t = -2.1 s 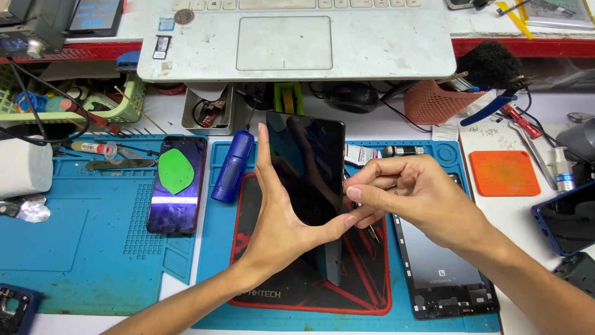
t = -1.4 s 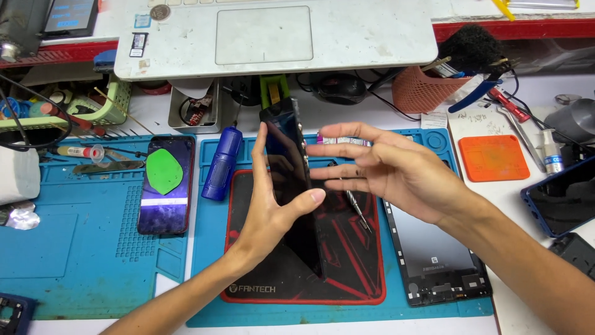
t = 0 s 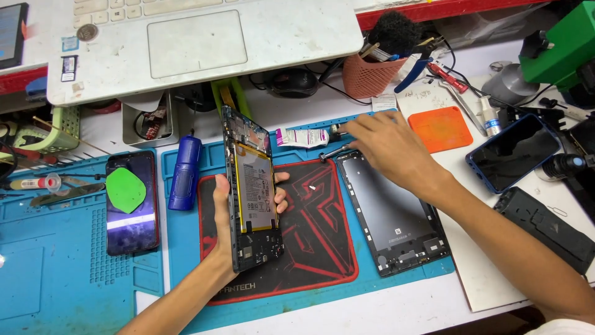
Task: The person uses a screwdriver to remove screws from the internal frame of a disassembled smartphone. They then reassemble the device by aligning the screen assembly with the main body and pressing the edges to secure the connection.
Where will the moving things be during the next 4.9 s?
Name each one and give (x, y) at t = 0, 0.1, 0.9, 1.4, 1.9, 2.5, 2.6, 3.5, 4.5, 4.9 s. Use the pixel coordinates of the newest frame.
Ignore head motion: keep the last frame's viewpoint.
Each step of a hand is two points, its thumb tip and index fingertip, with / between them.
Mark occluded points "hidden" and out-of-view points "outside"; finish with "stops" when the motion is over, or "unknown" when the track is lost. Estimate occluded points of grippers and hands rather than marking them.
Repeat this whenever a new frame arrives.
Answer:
black tablet screen assembly: (251, 186) (253, 187) (254, 182) (275, 187) (297, 195) (304, 200) (305, 200) (323, 225) (306, 194) (306, 192)
tablet back cover: (392, 210) (392, 210) (392, 210) (389, 197) (346, 199) (344, 200) (345, 200) hidden hidden hidden
slim silver screwdriver: (340, 150) (345, 145) (340, 137) stops
left hand: (213, 176)/(274, 161) (218, 176)/(275, 163) (215, 180)/(280, 175) (266, 175)/(244, 132) (263, 180)/(263, 167) (279, 185)/(279, 172) (280, 185)/(280, 173) (258, 179)/(244, 215) (259, 159)/(262, 154) (259, 158)/(268, 152)
right hand: (351, 145)/(345, 135) (371, 140)/(371, 128) (381, 189)/(418, 147) (393, 174)/(403, 146) (351, 175)/(331, 158) (345, 181)/(329, 161) (345, 182)/(330, 163) (330, 175)/(306, 169) (351, 255)/(363, 158) (349, 247)/(358, 160)

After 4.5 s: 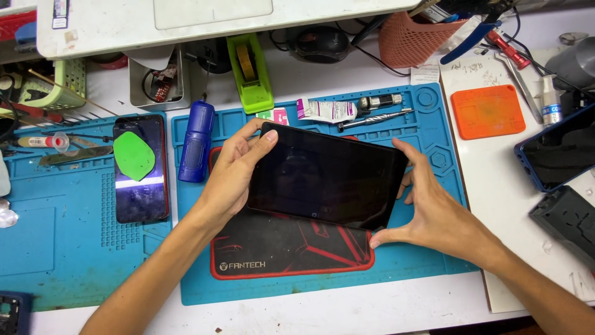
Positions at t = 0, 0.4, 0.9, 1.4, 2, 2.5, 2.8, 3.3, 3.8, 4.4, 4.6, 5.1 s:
black tablet screen assembly: (325, 177) (326, 175) (331, 184) (336, 181) (318, 178) (307, 185) (322, 183) (328, 179) (335, 153) (348, 173) (349, 171) (340, 161)
tablet back cover: hidden hidden (336, 149) (341, 159) (318, 157) (308, 180) (322, 177) (330, 174) (338, 133) (348, 168) (349, 166) (355, 127)
left hand: (276, 135)/(280, 128) (276, 134)/(287, 127) (278, 140)/(288, 133) (284, 156)/(295, 143) (276, 149)/(287, 141) (299, 187)/(296, 179) (298, 181)/(280, 183) (323, 184)/(311, 183) (310, 165)/(291, 170) (312, 188)/(319, 159) (310, 185)/(321, 161) (279, 150)/(286, 147)
right hand: (369, 247)/(394, 140) (368, 238)/(388, 143) (398, 166)/(390, 160) (369, 186)/(372, 164) (326, 190)/(327, 151) (321, 190)/(335, 188) (366, 198)/(365, 164) (356, 193)/(348, 151) (373, 159)/(372, 94) (371, 176)/(382, 145) (388, 174)/(398, 144) (364, 166)/(369, 137)

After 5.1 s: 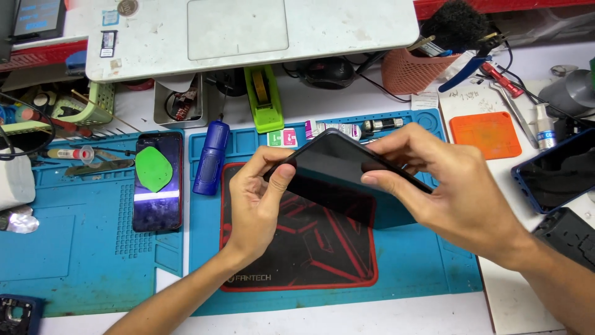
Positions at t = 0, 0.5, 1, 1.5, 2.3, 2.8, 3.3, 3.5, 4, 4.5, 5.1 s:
black tablet screen assembly: (344, 177) (326, 194) (319, 193) (322, 194) (332, 198) (325, 193) (341, 210) (331, 202) (349, 217) (332, 175) (335, 176)
tablet back cover: (358, 147) (326, 190) (319, 190) (322, 191) (331, 187) (323, 177) (353, 169) (341, 150) (320, 166) (341, 156) (333, 152)
left hand: (289, 166)/(295, 163) (307, 200)/(293, 195) (313, 196)/(304, 194) (298, 201)/(291, 197) (301, 199)/(306, 199) (317, 191)/(307, 187) (332, 200)/(317, 198) (311, 177)/(303, 177) (318, 199)/(314, 206) (282, 171)/(287, 122) (296, 164)/(300, 150)
right hand: (366, 182)/(370, 155) (329, 208)/(330, 186) (331, 201)/(337, 193) (367, 205)/(377, 189) (378, 198)/(380, 182) (366, 198)/(356, 158) (376, 190)/(366, 169) (373, 182)/(361, 123) (364, 162)/(358, 144) (361, 193)/(371, 186) (365, 172)/(361, 162)

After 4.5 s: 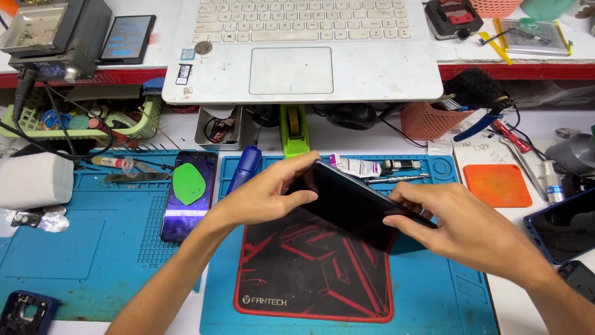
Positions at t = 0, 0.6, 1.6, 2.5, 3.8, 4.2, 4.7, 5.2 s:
black tablet screen assembly: (358, 205) (362, 205) (351, 207) (362, 191) (89, 247) (84, 245) stops
left hand: (313, 196)/(320, 153) (329, 190)/(333, 178) (328, 178)/(322, 167) (332, 185)/(340, 187) (77, 223)/(69, 214) (72, 221)/(62, 212) (33, 278)/(11, 255) (45, 327)/(0, 299)
right hand: (384, 224)/(393, 218) (389, 205)/(384, 195) (349, 272)/(327, 185) (351, 197)/(372, 150) (91, 247)/(125, 194) (74, 266)/(89, 211) (94, 319)/(79, 287) (88, 323)/(68, 272)

